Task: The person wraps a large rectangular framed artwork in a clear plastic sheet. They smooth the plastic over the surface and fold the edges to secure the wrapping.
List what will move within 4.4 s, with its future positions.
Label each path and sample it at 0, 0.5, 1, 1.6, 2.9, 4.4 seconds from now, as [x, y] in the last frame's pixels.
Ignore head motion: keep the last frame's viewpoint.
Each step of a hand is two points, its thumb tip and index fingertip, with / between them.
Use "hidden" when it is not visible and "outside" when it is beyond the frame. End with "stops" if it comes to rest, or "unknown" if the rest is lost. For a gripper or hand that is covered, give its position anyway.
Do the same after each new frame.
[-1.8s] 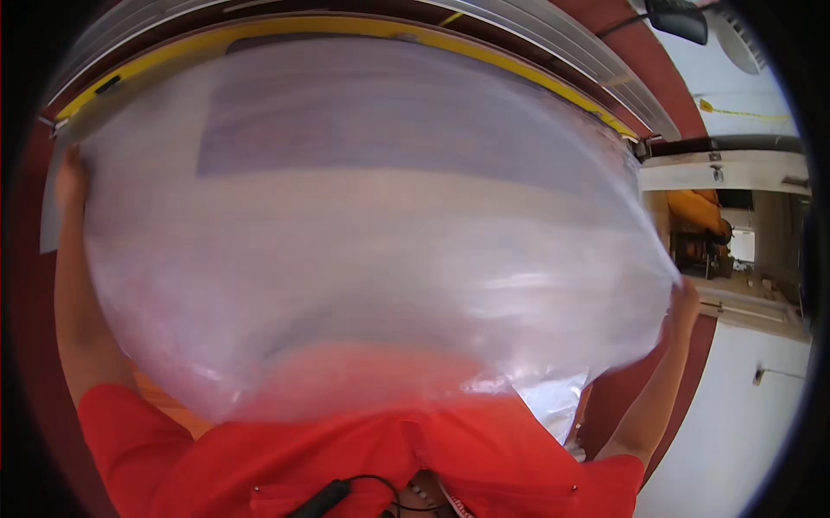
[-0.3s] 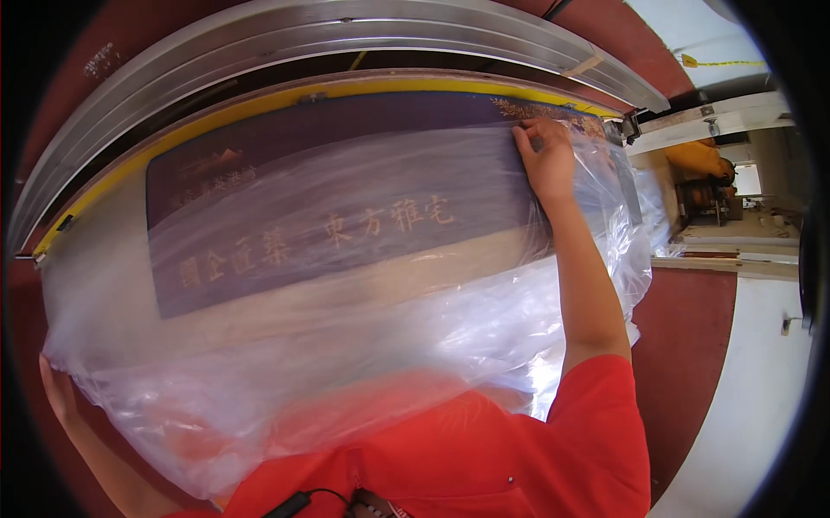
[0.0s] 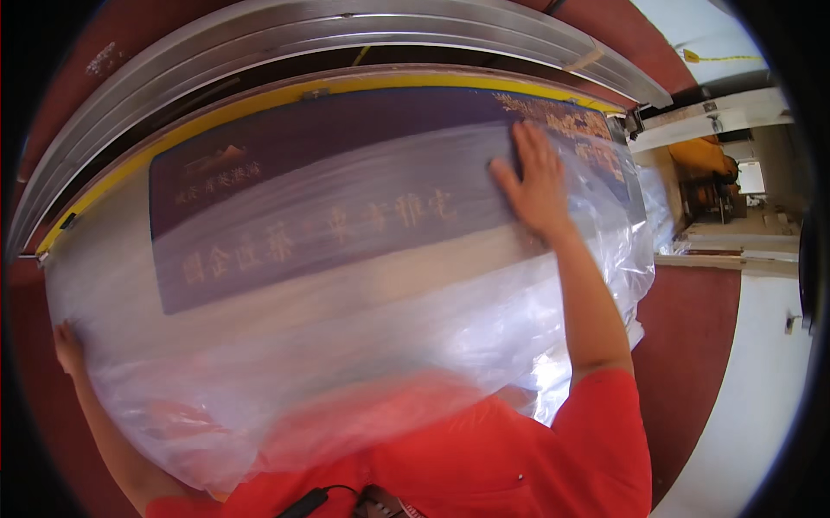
large clear plastic sheet: [357, 298] [363, 292] [333, 268] [324, 245] [381, 283] [286, 302]
left hand: [62, 326]/[63, 329] [47, 360]/[53, 342] [45, 284]/[45, 284] [55, 220]/[63, 225] [434, 106]/[422, 114] [66, 278]/[61, 281]
right hand: [504, 160]/[522, 128] [516, 124]/[522, 111] [548, 121]/[545, 131] [566, 88]/[561, 96] [452, 110]/[449, 115] [585, 134]/[591, 121]

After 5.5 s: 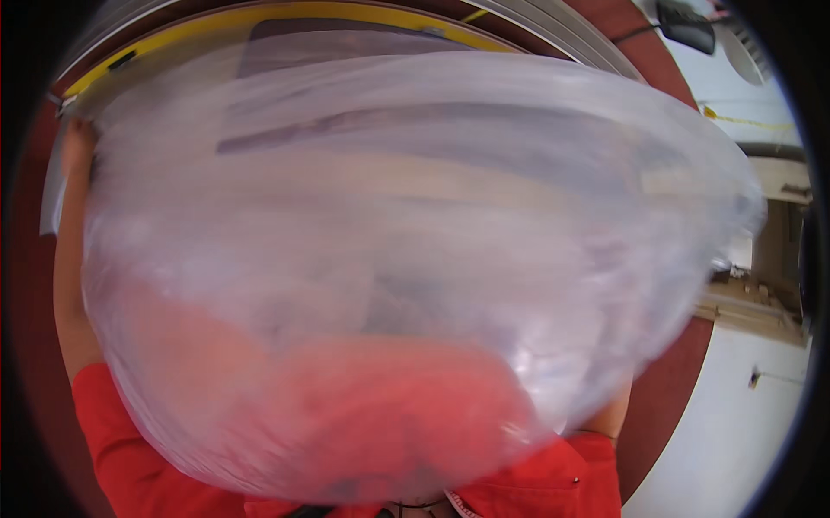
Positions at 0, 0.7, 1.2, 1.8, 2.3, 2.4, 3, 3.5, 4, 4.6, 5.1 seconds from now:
large clear plastic sheet: [402, 265] [459, 202] [410, 219] [419, 199] [391, 157] [390, 158] [374, 170] [375, 191] [444, 197] [425, 236] [414, 218]
left hand: [86, 119]/[81, 122] [77, 138]/[72, 138] [68, 147]/[62, 150] unknown
right hand: [664, 276]/[662, 261] [719, 213]/[737, 193] [596, 149]/[610, 138] [584, 125]/[591, 126] [600, 97]/[599, 108] [594, 101]/[596, 114] [605, 101]/[593, 108] [551, 93]/[543, 97] [541, 96]/[537, 101] [623, 195]/[617, 189] [613, 203]/[628, 191]

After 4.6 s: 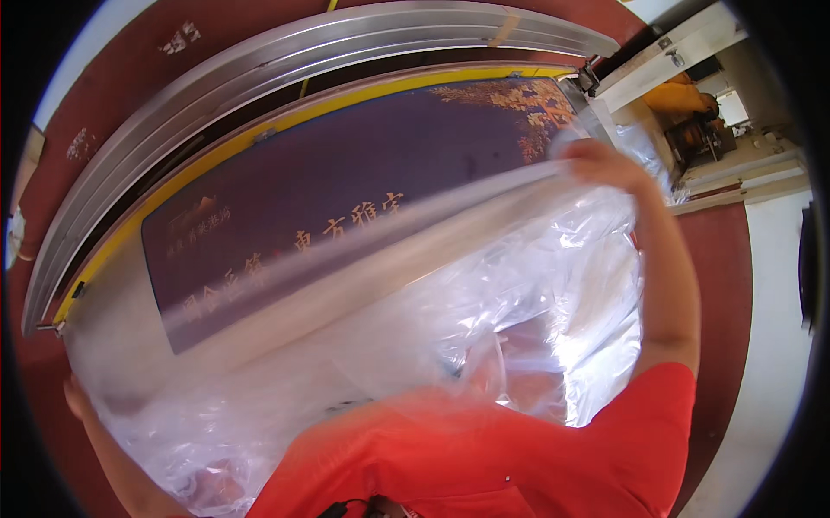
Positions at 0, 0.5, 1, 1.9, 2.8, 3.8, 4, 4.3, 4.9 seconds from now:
large clear plastic sheet: [376, 324] [354, 317] [356, 322] [373, 308] [375, 296] [370, 298] [360, 288] [355, 260] [331, 257]
left hand: [72, 375]/[67, 377] [90, 327]/[86, 328] [85, 342]/[83, 348] [91, 333]/[91, 338] [86, 347]/[84, 352] [73, 384]/[75, 383] [62, 355]/[64, 357] [68, 313]/[64, 323] [70, 313]/[66, 318]
right hand: [572, 170]/[565, 163] [579, 168]/[590, 145] [458, 364]/[449, 347] [631, 265]/[616, 262] [507, 158]/[528, 129] [524, 120]/[532, 115] [537, 100]/[541, 109] [541, 84]/[540, 96] [539, 73]/[536, 80]

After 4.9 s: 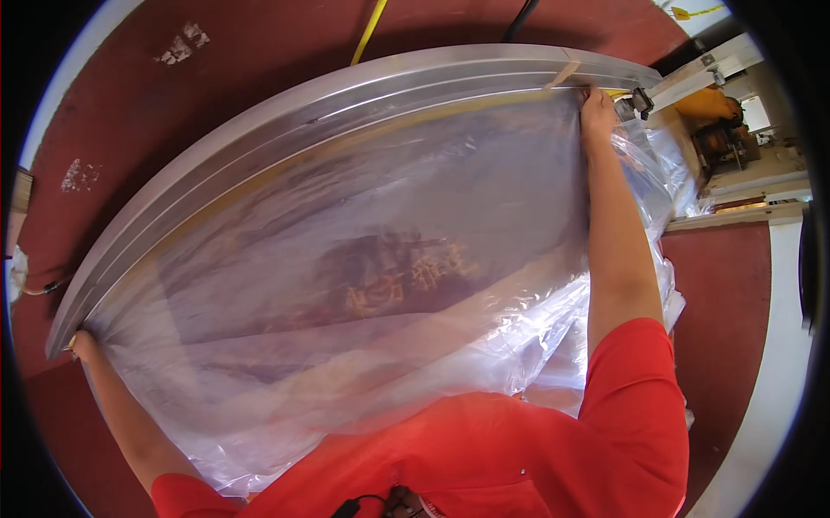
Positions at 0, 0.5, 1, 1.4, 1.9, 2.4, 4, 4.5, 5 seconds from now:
large clear plastic sheet: [370, 285] [365, 297] [438, 352] [498, 331] [493, 335] [436, 344] [298, 383] [264, 410] [254, 451]
left hand: [83, 329]/[79, 333] [68, 332]/[78, 327] [134, 277]/[130, 268] [523, 152]/[498, 161] [330, 214]/[341, 210] [101, 424]/[94, 418] [102, 343]/[100, 345] stops
right hand: [594, 88]/[588, 94] [589, 74]/[588, 77] [432, 332]/[426, 260] [483, 332]/[512, 270] [479, 219]/[494, 178] [603, 212]/[596, 185] [621, 180]/[629, 161] [244, 469]/[220, 423] outside

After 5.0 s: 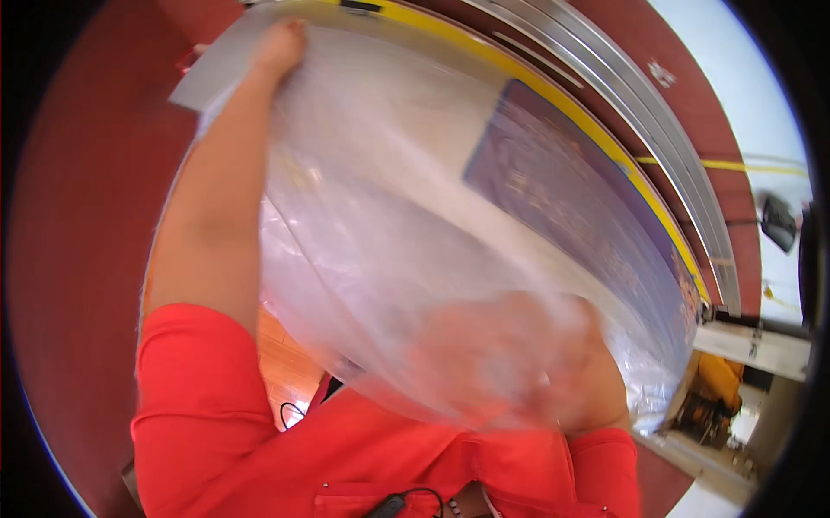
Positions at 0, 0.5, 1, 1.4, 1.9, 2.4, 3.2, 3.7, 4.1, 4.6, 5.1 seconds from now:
large clear plastic sheet: [434, 253] [584, 348] [622, 322] [556, 301] [528, 292] [554, 298] [543, 243] [536, 252] [526, 260] [590, 309] [443, 280]
left hand: [315, 16]/[308, 22] [294, 18]/[283, 16] [280, 22]/[270, 23] [268, 26]/[254, 31] [230, 41]/[225, 43] [159, 48]/[173, 46] outside/[315, 2] outside [302, 4]/outside [574, 204]/[562, 200] [319, 22]/[303, 21]
right hand: [487, 384]/[478, 378] [694, 468]/[692, 460] [728, 451]/[732, 451] [660, 368]/[671, 357] [645, 310]/[663, 296] [677, 285]/[677, 289] [693, 266]/[685, 275] [696, 265]/[686, 270] [665, 248]/[659, 246] [670, 298]/[681, 294] [643, 391]/[646, 388]

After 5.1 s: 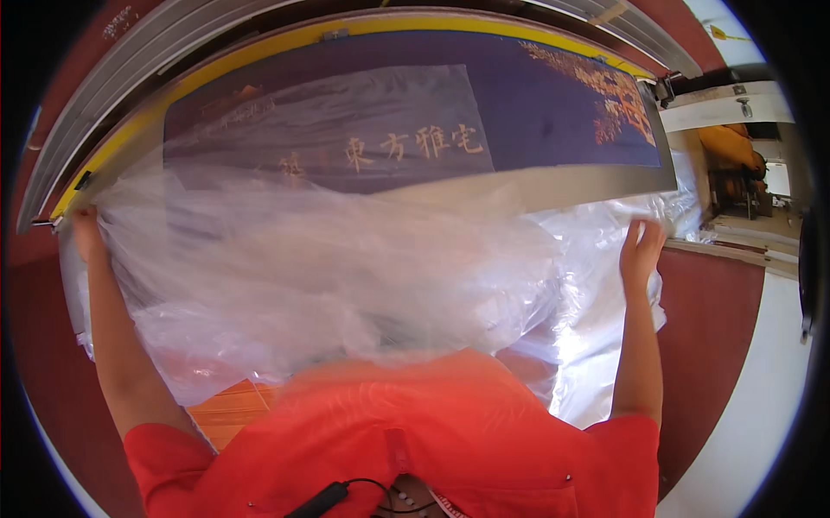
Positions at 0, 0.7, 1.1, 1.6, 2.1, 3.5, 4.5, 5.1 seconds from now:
large clear plastic sheet: [350, 253] [363, 265] [370, 247] [351, 244] [337, 245] [307, 243] [318, 194] [316, 195]
left hand: [91, 202]/[87, 209] [96, 187]/[92, 189] [96, 197]/[92, 196] [98, 241]/[95, 245] [93, 259]/[93, 265] [95, 269]/[95, 279] [99, 141]/[100, 158] [91, 165]/[97, 168]
right hand: [620, 224]/[623, 216] [612, 268]/[584, 258] [753, 172]/[767, 178] [532, 227]/[540, 167] [451, 167]/[468, 109] [459, 62]/[475, 58] [514, 21]/[525, 38] [525, 25]/[523, 37]

